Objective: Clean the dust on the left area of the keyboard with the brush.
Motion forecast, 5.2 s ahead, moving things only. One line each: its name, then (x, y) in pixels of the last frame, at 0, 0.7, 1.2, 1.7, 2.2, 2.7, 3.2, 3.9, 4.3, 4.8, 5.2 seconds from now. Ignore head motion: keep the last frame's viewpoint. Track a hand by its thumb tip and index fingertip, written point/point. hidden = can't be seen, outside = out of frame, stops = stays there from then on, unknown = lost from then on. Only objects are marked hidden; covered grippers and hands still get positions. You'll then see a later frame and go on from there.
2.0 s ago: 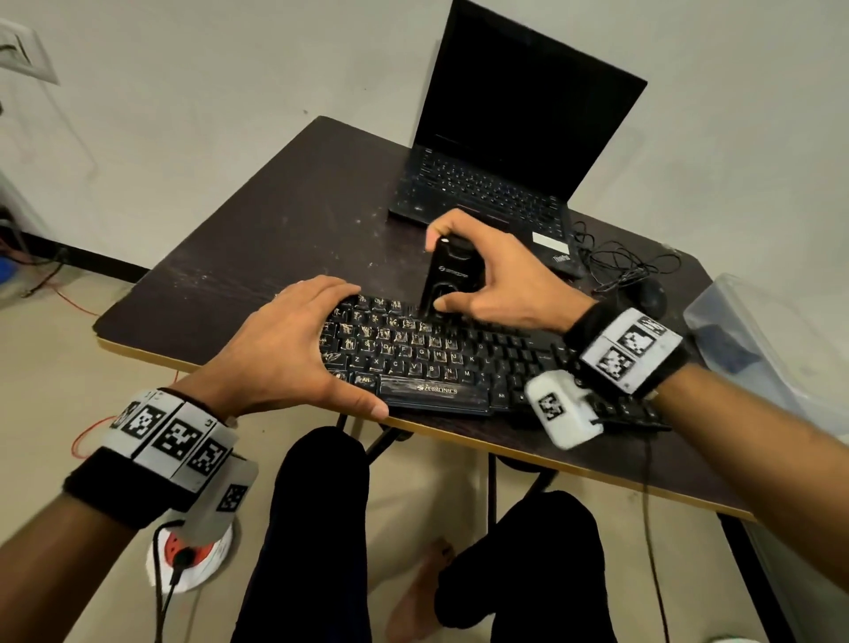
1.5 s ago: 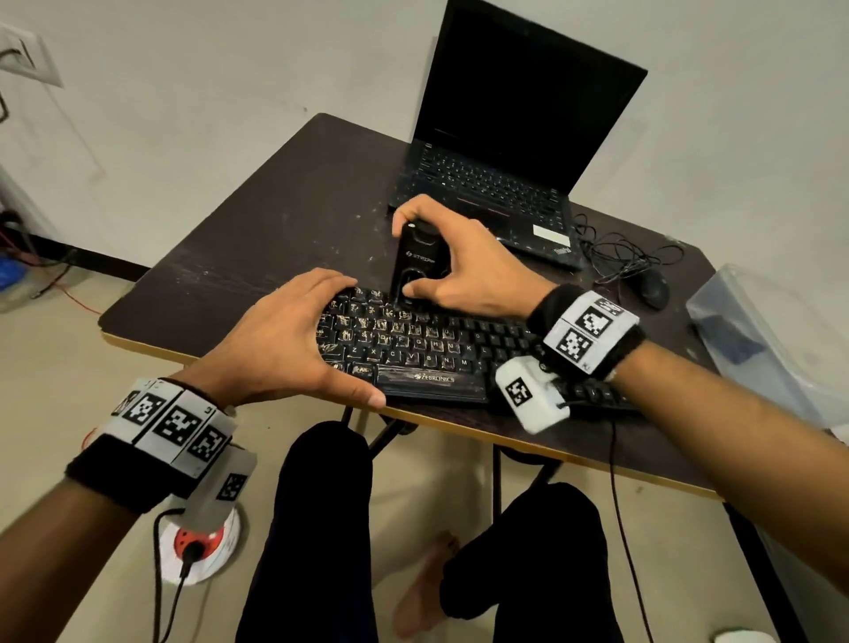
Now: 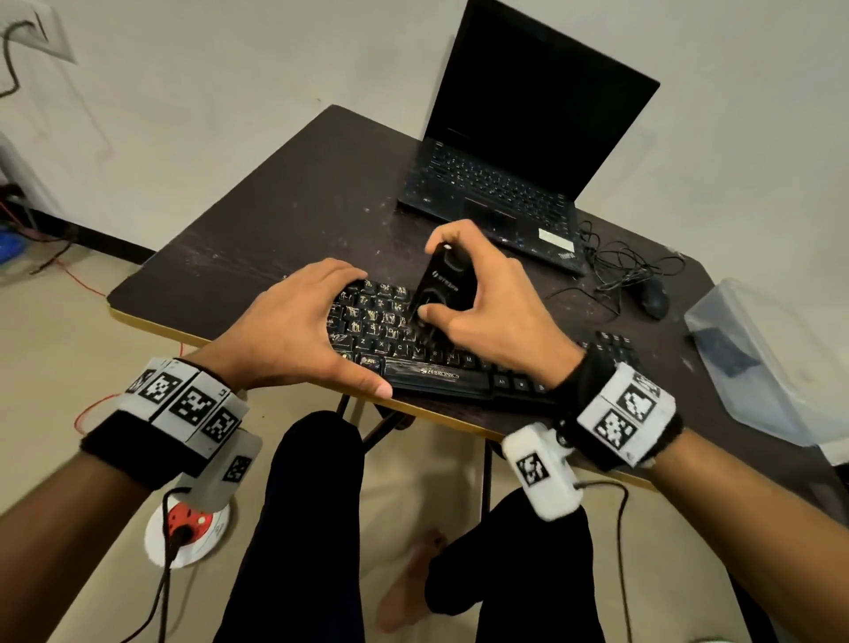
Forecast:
black cleaning brush: (444, 285) (478, 287) (473, 287) (476, 313) (472, 332) (470, 333) (491, 343) (461, 332) (479, 337) (471, 330) (445, 325)
right hand: (430, 306)/(437, 250) (459, 303)/(475, 251) (456, 306)/(464, 252) (458, 331)/(472, 276) (456, 348)/(462, 279) (451, 353)/(457, 276) (467, 355)/(488, 284) (444, 350)/(490, 265) (462, 351)/(487, 275) (448, 344)/(483, 271) (427, 346)/(451, 268)

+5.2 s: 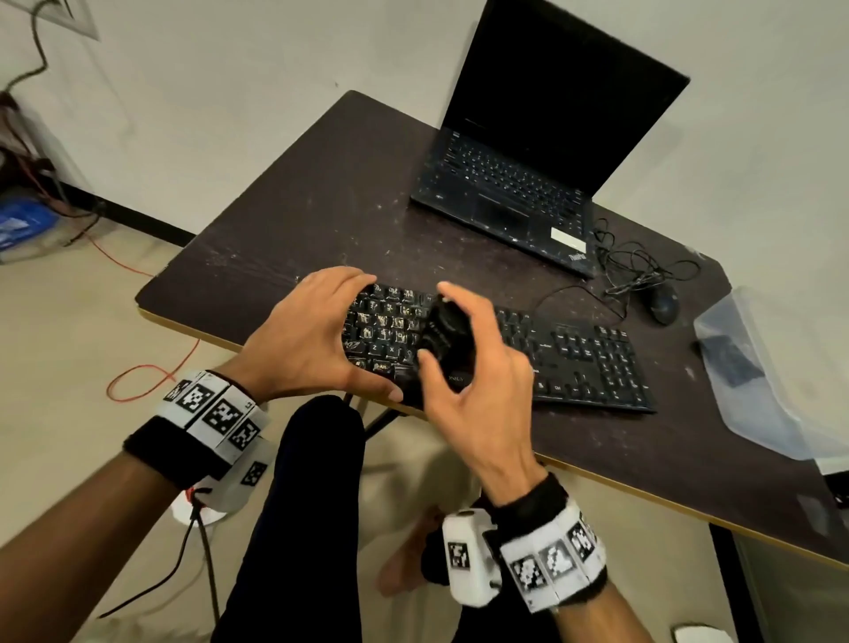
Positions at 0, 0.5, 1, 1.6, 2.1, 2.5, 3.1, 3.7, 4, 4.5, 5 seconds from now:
black cleaning brush: (444, 338) (441, 338) (443, 339) (434, 341) (439, 332) (450, 325) (468, 308) (435, 311) (427, 344) (420, 351) (426, 349)
left hand: (402, 392)/(373, 283) (401, 396)/(375, 281) (399, 398)/(375, 279) (373, 397)/(373, 277) (373, 400)/(371, 276) (374, 401)/(373, 278) (377, 397)/(377, 282) stops
right hand: (427, 356)/(452, 285) (421, 359)/(453, 286) (414, 359)/(461, 283) (422, 355)/(449, 291) (419, 352)/(442, 274) (432, 338)/(459, 269) (444, 325)/(471, 258) (421, 330)/(437, 255) (417, 362)/(437, 289) (402, 368)/(428, 298) (408, 360)/(440, 300)

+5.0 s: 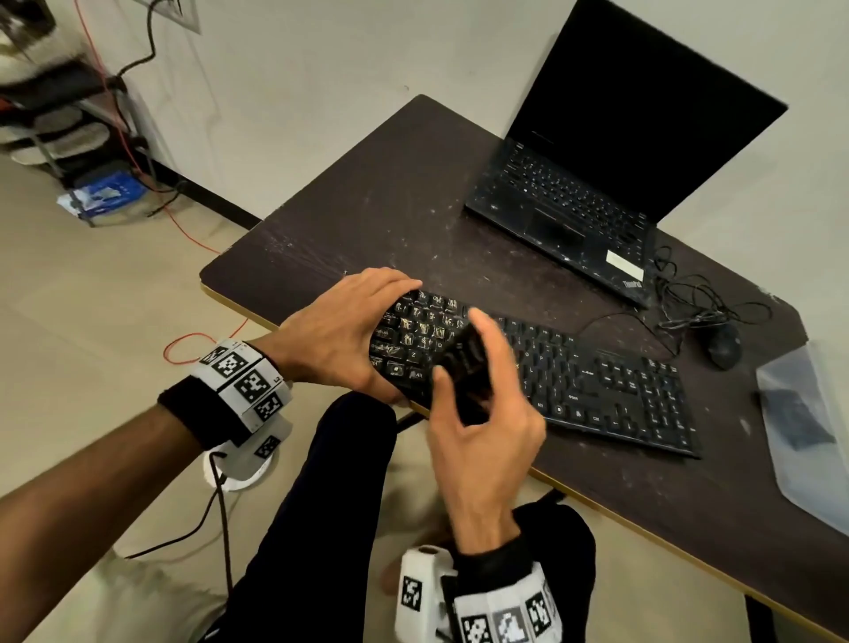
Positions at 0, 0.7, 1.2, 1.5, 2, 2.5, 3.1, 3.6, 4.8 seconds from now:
black cleaning brush: (460, 359) (471, 340) (487, 327) (487, 319) (485, 301) (468, 298) (483, 286) (477, 290) (490, 271)
right hand: (441, 368)/(481, 313) (448, 367)/(466, 302) (463, 352)/(488, 283) (466, 343)/(490, 272) (467, 326)/(487, 257) (452, 324)/(467, 241) (462, 310)/(480, 230) (458, 312)/(476, 231) (468, 292)/(495, 214)

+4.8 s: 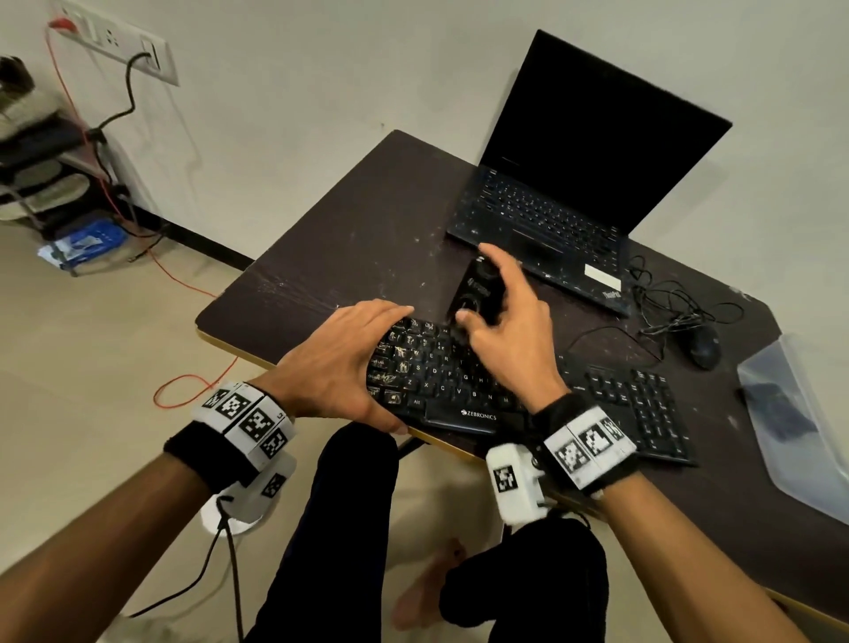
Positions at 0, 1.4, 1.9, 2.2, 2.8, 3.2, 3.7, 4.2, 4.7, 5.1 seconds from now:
black cleaning brush: (476, 296) (450, 316) (438, 304) (434, 313) (429, 303) (443, 295) (427, 303) (416, 313) (409, 301) (419, 283)
left hand: (408, 426)/(413, 310) (409, 424)/(416, 312) (409, 423)/(418, 311) (409, 424)/(416, 307) (410, 424)/(415, 308) (394, 425)/(396, 294) (385, 421)/(390, 308) stops
right hand: (457, 317)/(477, 243) (444, 333)/(444, 272) (437, 325)/(430, 265) (430, 335)/(421, 274) (425, 324)/(418, 266) (434, 316)/(435, 258) (421, 324)/(421, 265) (412, 337)/(405, 277) (406, 323)/(396, 264) (410, 309)/(407, 251)

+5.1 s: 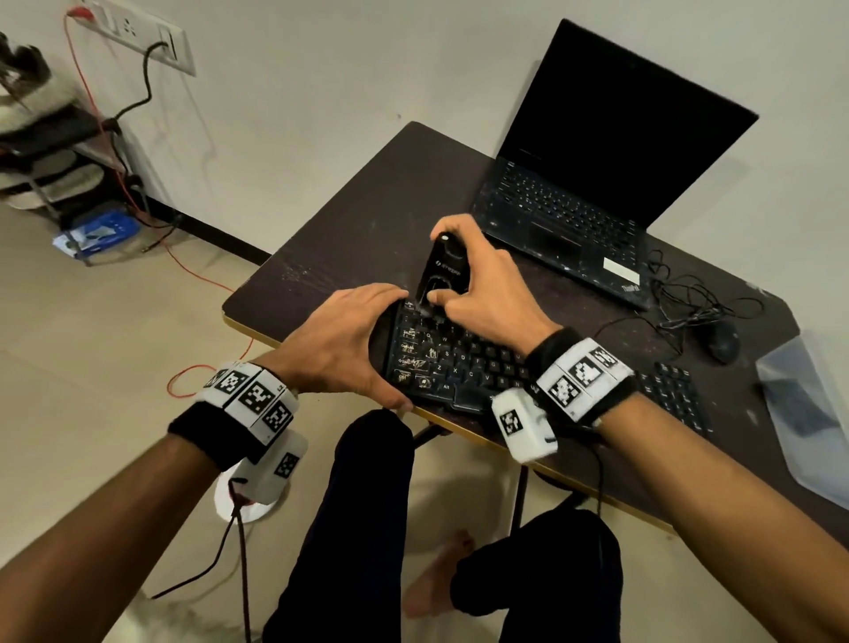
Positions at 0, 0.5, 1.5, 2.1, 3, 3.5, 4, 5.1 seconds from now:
black cleaning brush: (444, 272) (438, 272) (428, 310) (428, 304) (446, 316) (447, 343) (425, 346) (438, 342)
right hand: (435, 298)/(434, 239) (429, 295)/(429, 238) (426, 332)/(414, 273) (421, 328)/(412, 269) (435, 341)/(438, 278) (436, 362)/(441, 300) (421, 365)/(420, 297) (434, 365)/(440, 299)

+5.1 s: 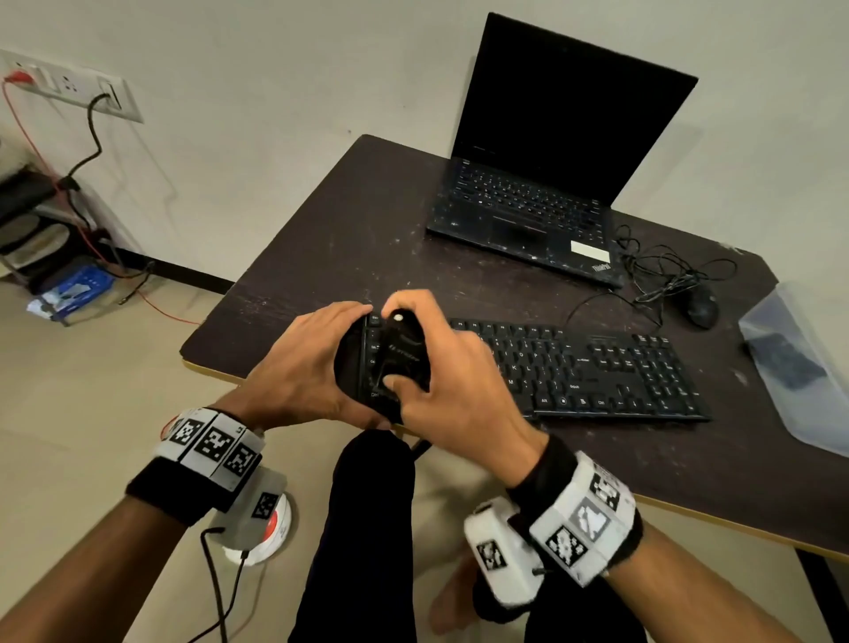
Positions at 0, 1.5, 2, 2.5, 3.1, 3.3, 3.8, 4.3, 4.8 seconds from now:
black cleaning brush: (399, 355) (423, 370) (381, 364) (581, 357) (615, 326) (541, 314) (514, 289) (647, 306) (367, 353)
left hand: (387, 423)/(381, 314) (387, 425)/(378, 312) (382, 416)/(387, 330) (389, 428)/(377, 311) (387, 428)/(376, 313) (387, 428)/(378, 313) (382, 433)/(378, 314) (381, 431)/(375, 313) (379, 388)/(382, 325)
right hand: (400, 379)/(393, 311) (419, 399)/(420, 330) (377, 398)/(371, 327) (561, 377)/(581, 318) (604, 340)/(622, 289) (524, 331)/(539, 277) (506, 317)/(514, 260) (633, 326)/(659, 282) (361, 391)/(374, 325)

